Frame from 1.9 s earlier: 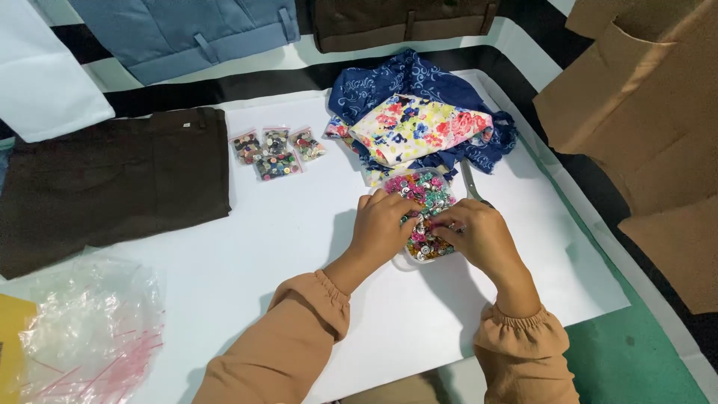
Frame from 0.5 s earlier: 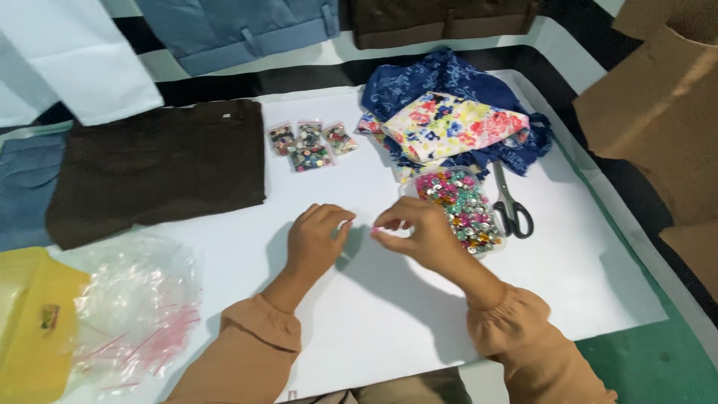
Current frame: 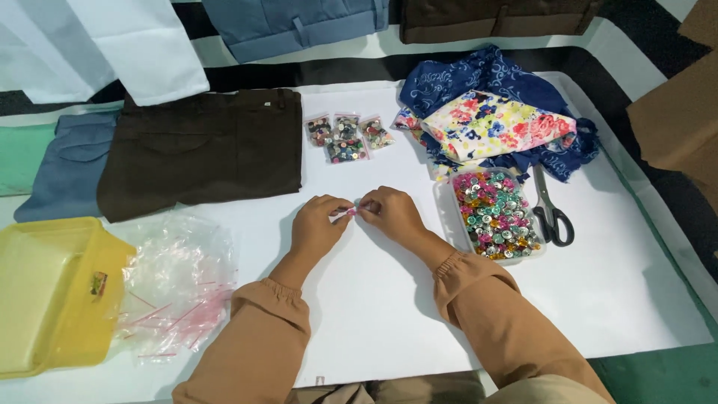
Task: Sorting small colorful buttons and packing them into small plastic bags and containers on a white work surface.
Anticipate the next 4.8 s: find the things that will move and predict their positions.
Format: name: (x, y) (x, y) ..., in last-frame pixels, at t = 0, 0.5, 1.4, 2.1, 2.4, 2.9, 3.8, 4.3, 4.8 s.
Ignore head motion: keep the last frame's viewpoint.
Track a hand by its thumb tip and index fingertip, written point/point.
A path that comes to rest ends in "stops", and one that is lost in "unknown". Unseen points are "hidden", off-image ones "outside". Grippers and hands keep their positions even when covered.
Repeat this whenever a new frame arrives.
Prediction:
pink button: hidden hidden hidden hidden (460, 208) (352, 228) (354, 223) stops
pink button: hidden hidden hidden hidden (499, 202) (374, 225) (367, 221) stops
left hand: (346, 217)/(349, 208) (349, 216)/(351, 200) (500, 225)/(504, 215) (499, 222)/(502, 213) (461, 215)/(459, 204) (351, 231)/(347, 226) (379, 222)/(383, 214) (480, 199)/(481, 186) (483, 196)/(485, 187)
right hand: (363, 211)/(362, 204) (367, 214)/(362, 200) (527, 231)/(522, 213) (518, 228)/(519, 217) (500, 202)/(506, 196) (376, 228)/(377, 221) (388, 218)/(387, 208) (505, 194)/(502, 182) (500, 196)/(498, 183)

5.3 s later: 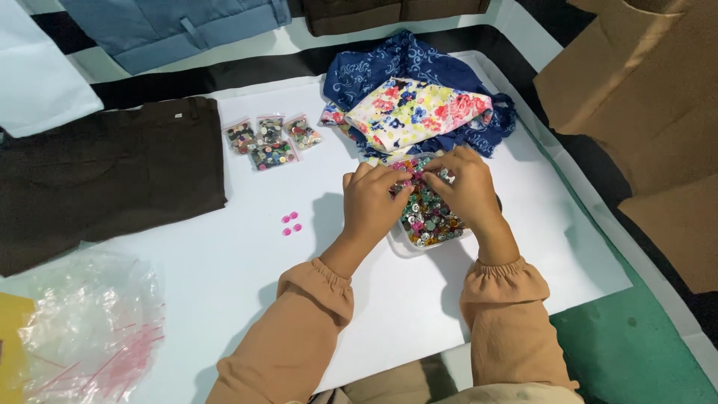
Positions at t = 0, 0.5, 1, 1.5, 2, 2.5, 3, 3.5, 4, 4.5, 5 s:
pink button: hidden (301, 228) (289, 238) stops
pink button: hidden hidden hidden hidden hidden hidden hidden (417, 166) (318, 226) (302, 243) (292, 246)
left hand: (407, 186)/(408, 177) (303, 235)/(301, 225) (282, 247)/(281, 242) (289, 244)/(288, 236) (370, 202)/(372, 194) (397, 181)/(401, 171) (397, 181)/(402, 170) (395, 185)/(399, 169) (279, 249)/(277, 245) (280, 256)/(278, 254) (272, 262)/(269, 252)
right hand: (427, 175)/(427, 167) (327, 232)/(323, 226) (305, 241)/(300, 234) (308, 238)/(299, 226) (422, 174)/(412, 165) (425, 181)/(414, 171) (424, 183)/(417, 173) (419, 175)/(425, 168) (316, 233)/(313, 227) (301, 250)/(300, 242) (288, 250)/(289, 242)

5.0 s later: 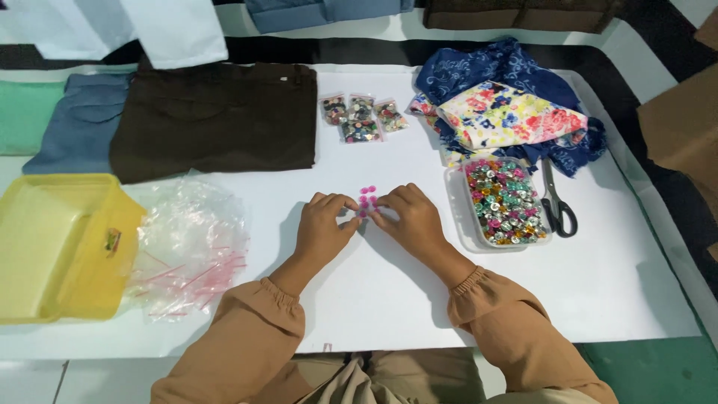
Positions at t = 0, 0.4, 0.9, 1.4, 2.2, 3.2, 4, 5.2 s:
small clear zip bag: hidden hidden hidden (148, 268) (328, 179) (357, 196) (332, 191) (336, 191)
left hand: (356, 220)/(356, 210) (258, 249)/(256, 243) (139, 292)/(141, 270) (124, 282)/(115, 256) (338, 182)/(335, 182) (361, 211)/(343, 175) (347, 197)/(335, 173) (353, 199)/(338, 174)
right hand: (376, 211)/(378, 204) (299, 227)/(300, 224) (181, 275)/(156, 264) (165, 253)/(156, 252) (348, 167)/(334, 164) (361, 193)/(352, 188) (378, 205)/(374, 202) (357, 184)/(352, 170)

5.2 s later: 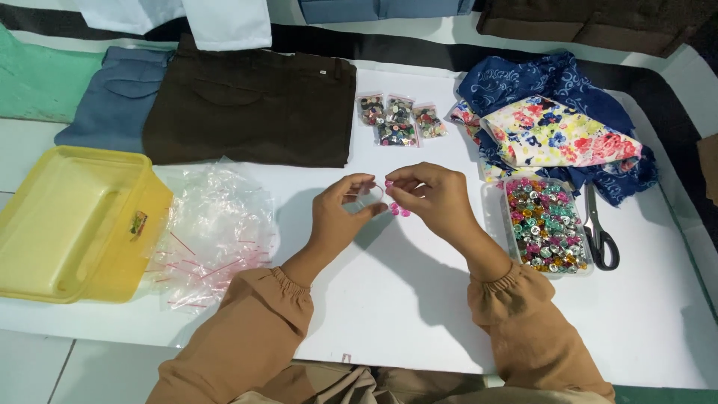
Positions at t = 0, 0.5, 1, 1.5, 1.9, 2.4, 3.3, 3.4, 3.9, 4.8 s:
pink button: (395, 211) (395, 211) (397, 209) (389, 184) hidden hidden hidden hidden hidden hidden
right hand: (392, 192)/(388, 178) (407, 210)/(403, 201) (401, 209)/(397, 205) (391, 191)/(389, 180) (391, 188)/(391, 176) (406, 206)/(402, 199) (386, 190)/(382, 172) (398, 183)/(395, 171) (410, 192)/(403, 184) (396, 190)/(387, 180)

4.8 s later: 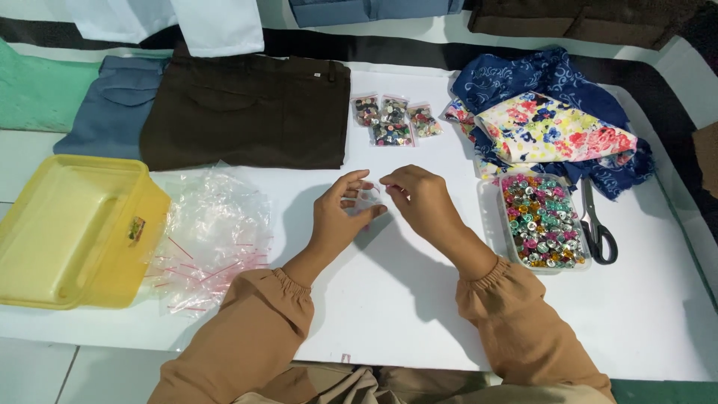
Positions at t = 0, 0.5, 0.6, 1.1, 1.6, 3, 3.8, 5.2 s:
small clear zip bag: (367, 198) (368, 200) (373, 203) (376, 210) (369, 214) (122, 269) hidden hidden
left hand: (384, 209)/(368, 174) (380, 212)/(368, 173) (387, 217)/(372, 170) (377, 193)/(377, 191) (380, 236)/(373, 221) outside (33, 251)/(45, 231) (537, 217)/(541, 204)
right hand: (392, 189)/(383, 180) (373, 206)/(374, 194) (381, 200)/(379, 192) (389, 199)/(379, 169) (376, 196)/(369, 167) (103, 253)/(105, 253) (51, 197)/(35, 188) (580, 205)/(566, 194)

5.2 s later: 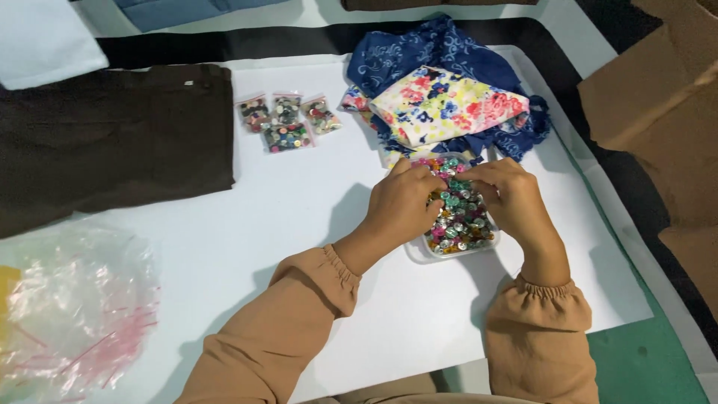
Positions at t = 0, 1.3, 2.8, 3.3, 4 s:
teal button: hidden (409, 179) (281, 215) (281, 215) hidden
teal button: hidden (454, 169) (289, 212) (289, 212) hidden
left hand: (437, 204)/(439, 188) (409, 185)/(412, 175) (370, 225)/(374, 216) (423, 215)/(424, 203) (342, 217)/(340, 208)
right hand: (476, 182)/(461, 175) (458, 169)/(457, 160) (458, 193)/(450, 177) (448, 207)/(438, 192) (372, 214)/(364, 219)

